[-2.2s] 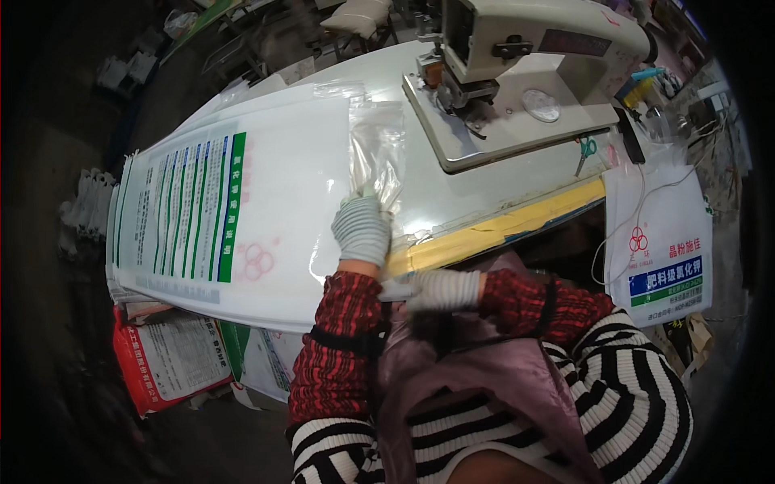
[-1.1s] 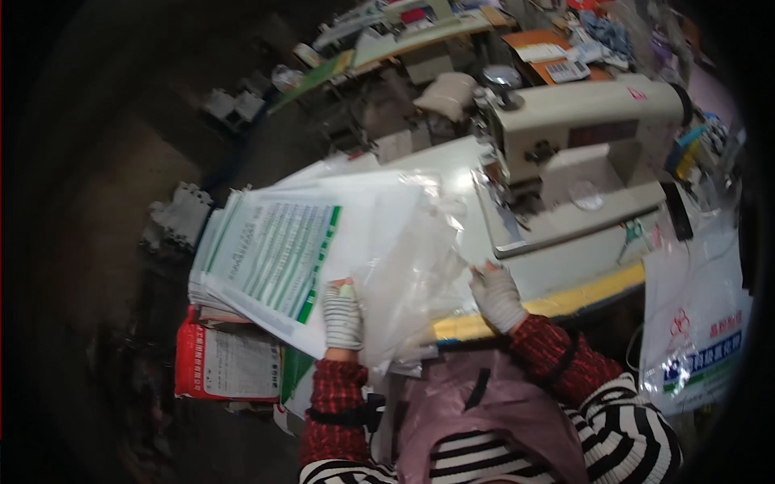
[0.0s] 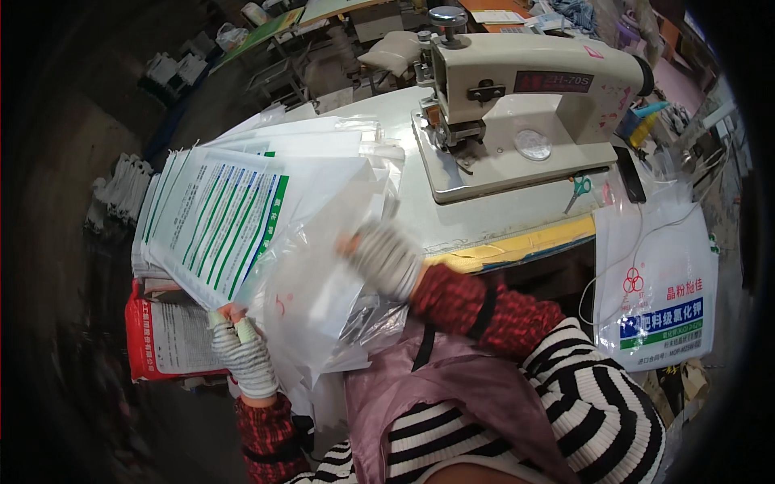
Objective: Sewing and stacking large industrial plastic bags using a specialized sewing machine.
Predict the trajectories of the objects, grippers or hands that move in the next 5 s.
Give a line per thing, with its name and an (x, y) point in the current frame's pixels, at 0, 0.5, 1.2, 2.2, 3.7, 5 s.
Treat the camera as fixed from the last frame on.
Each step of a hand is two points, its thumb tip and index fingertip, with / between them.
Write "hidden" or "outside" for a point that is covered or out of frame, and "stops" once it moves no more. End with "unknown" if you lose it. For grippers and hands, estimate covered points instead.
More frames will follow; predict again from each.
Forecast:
white printed plastic sack with clear liner: (266, 242) (241, 253) (233, 294) (276, 294) (342, 176) (345, 172)
left hand: (233, 312)/(239, 311) (265, 384)/(259, 365) (232, 348)/(215, 334) (139, 174)/(141, 177) (449, 284)/(447, 273) (462, 291)/(461, 284)
right hand: (355, 251)/(348, 236) (321, 161)/(324, 148) (381, 290)/(376, 289) (383, 307)/(390, 295) (450, 205)/(446, 177) (448, 223)/(451, 190)

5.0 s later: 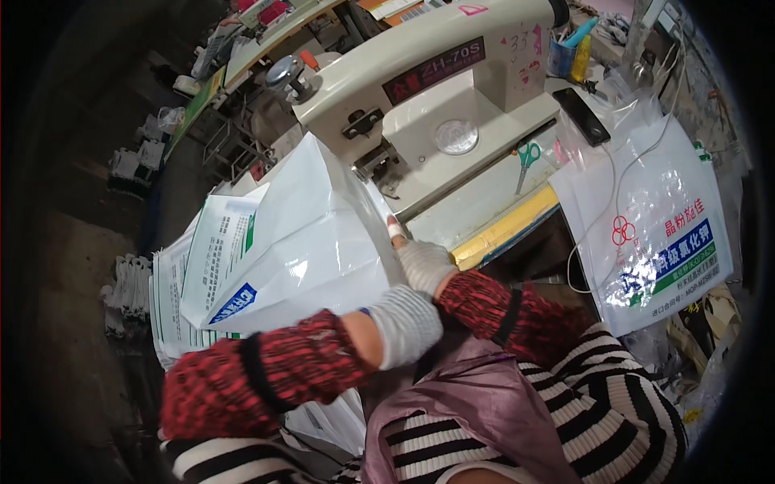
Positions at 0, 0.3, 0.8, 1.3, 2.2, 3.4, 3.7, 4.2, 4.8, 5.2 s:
white printed plastic sack with clear liner: (285, 248) (306, 243) (300, 250) (290, 226) (282, 254) (288, 248) (292, 252) (297, 253) (260, 191) (234, 232)
left hand: (420, 328)/(420, 320) (415, 330)/(415, 325) (432, 325)/(426, 313) (379, 300)/(379, 292) (360, 304)/(354, 299) (377, 253)/(370, 244) (401, 265)/(395, 254) (444, 320)/(429, 296) (370, 218)/(367, 219) (338, 206)/(350, 196)
right hand: (403, 254)/(398, 219) (395, 228)/(395, 200) (389, 226)/(394, 215) (411, 258)/(402, 226) (393, 297)/(399, 295) (412, 299)/(415, 290) (420, 262)/(415, 250) (406, 269)/(416, 257) (393, 233)/(403, 252) (319, 258)/(320, 226)

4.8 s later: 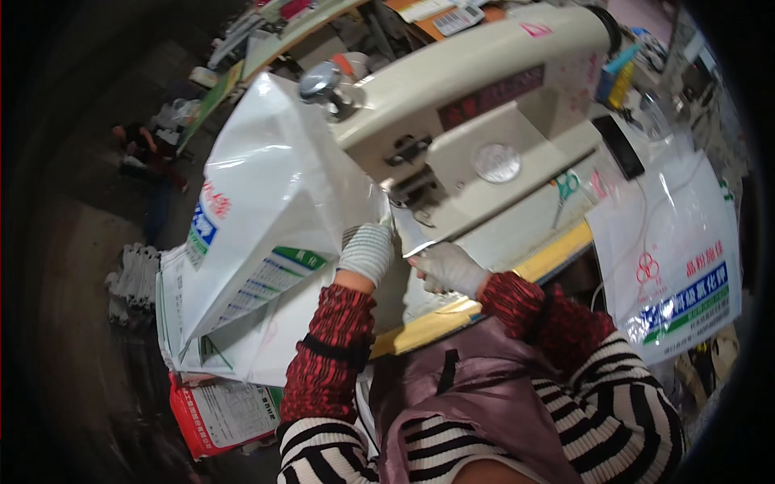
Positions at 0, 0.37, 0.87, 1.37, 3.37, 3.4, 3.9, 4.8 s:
white printed plastic sack with clear liner: (272, 206) (228, 263) (194, 322) (204, 325) (291, 368) (290, 370) (284, 351) (267, 371)
left hand: (389, 237)/(385, 238) (356, 225)/(370, 215) (194, 322)/(220, 314) (181, 356)/(183, 351) (304, 429)/(321, 414) (307, 430)/(325, 415) (343, 422)/(361, 404) (330, 433)/(331, 425)
right hand: (415, 257)/(424, 276) (340, 293)/(342, 258) (370, 280)/(360, 271) (376, 338)/(367, 335) (394, 321)/(388, 314) (392, 336)/(386, 330) (327, 354)/(315, 340) (375, 285)/(381, 271)

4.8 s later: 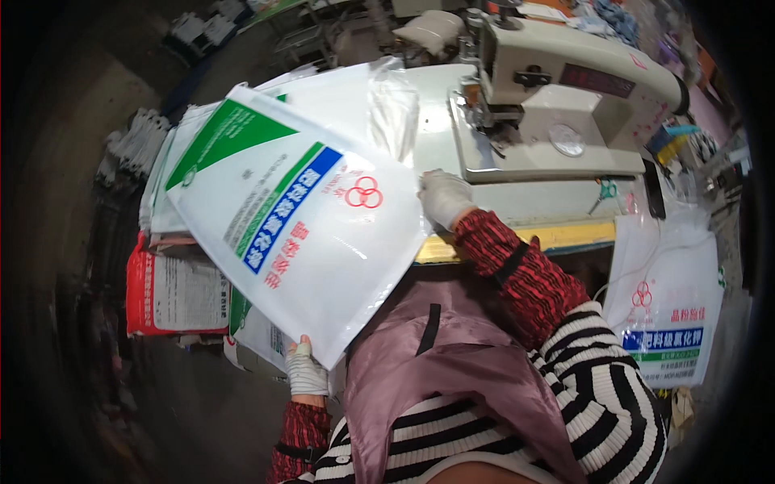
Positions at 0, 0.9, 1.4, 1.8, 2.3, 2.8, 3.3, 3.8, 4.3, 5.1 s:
white printed plastic sack with clear liner: (297, 218) (244, 347) (268, 316) (259, 294) stops
white printed plastic sack with clear liner: (321, 103) (321, 103) (321, 103) (321, 103) (276, 147) (291, 139) (291, 140) (299, 141) (315, 146) (312, 194)
left hand: (303, 337)/(305, 330) (319, 428)/(316, 433) (338, 386)/(344, 394) (290, 356)/(284, 362) (393, 153)/(379, 141) (371, 157)/(371, 162) (371, 157)/(366, 163) (351, 142)/(351, 152) (308, 163)/(308, 176) (259, 282)/(260, 282)
right hand: (421, 195)/(430, 186) (316, 329)/(318, 321) (357, 289)/(363, 293) (366, 285)/(364, 290) (381, 286)/(374, 287) (388, 146)/(397, 152) (380, 142)/(385, 151) (386, 147)/(393, 163) (404, 209)/(404, 203) (437, 137)/(444, 130)

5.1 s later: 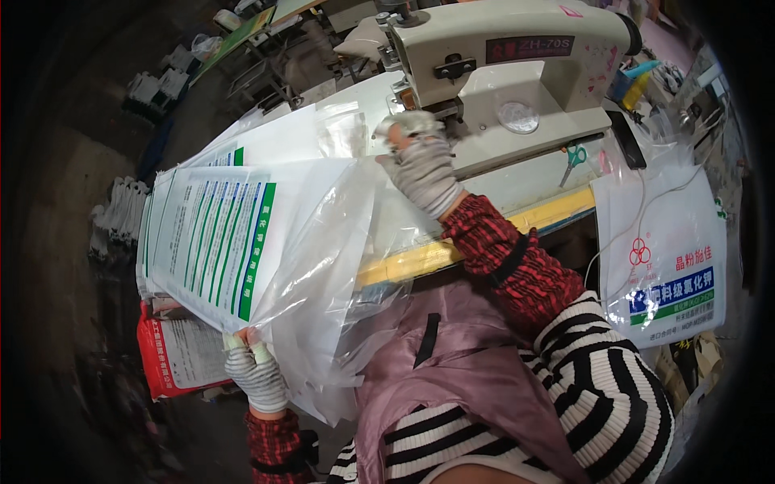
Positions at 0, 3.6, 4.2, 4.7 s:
white printed plastic sack with clear liner: (266, 248) (272, 214) (315, 184) (321, 164)
left hand: (247, 332)/(249, 331) (349, 137)/(342, 138) (389, 241)/(381, 227) (428, 252)/(422, 247)
right hand: (378, 157)/(385, 146) (471, 285)/(454, 253) (431, 183)/(430, 149) (442, 204)/(435, 168)

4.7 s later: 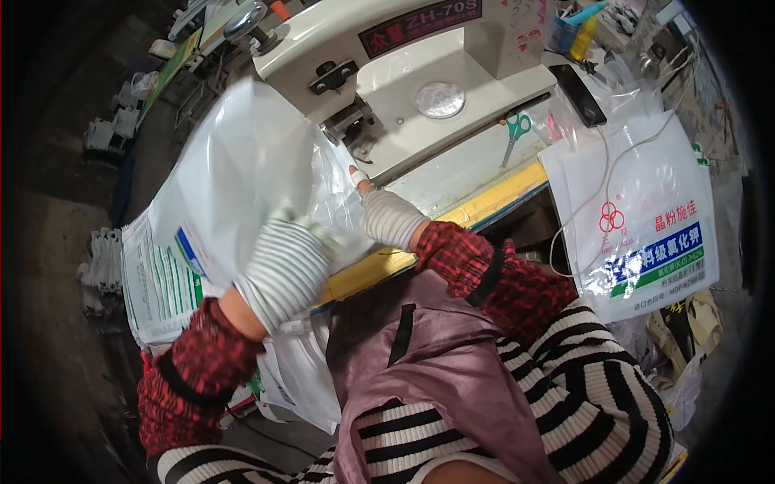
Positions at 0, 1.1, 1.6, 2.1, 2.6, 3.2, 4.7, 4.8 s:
white printed plastic sack with clear liner: (254, 194) (260, 176) (239, 209) (248, 190) (258, 202) (248, 215) (233, 190) (230, 185)
left hand: (354, 279)/(349, 272) (325, 258)/(329, 252) (378, 297)/(370, 286) (385, 245)/(376, 241) (311, 194)/(317, 182) (342, 230)/(340, 223) (370, 244)/(364, 240) (367, 234)/(361, 230)
right hand: (371, 213)/(355, 176) (356, 191)/(353, 157) (349, 191)/(346, 161) (361, 224)/(356, 202) (367, 228)/(378, 192) (358, 268)/(358, 256) (357, 217)/(370, 216) (355, 211)/(368, 215)

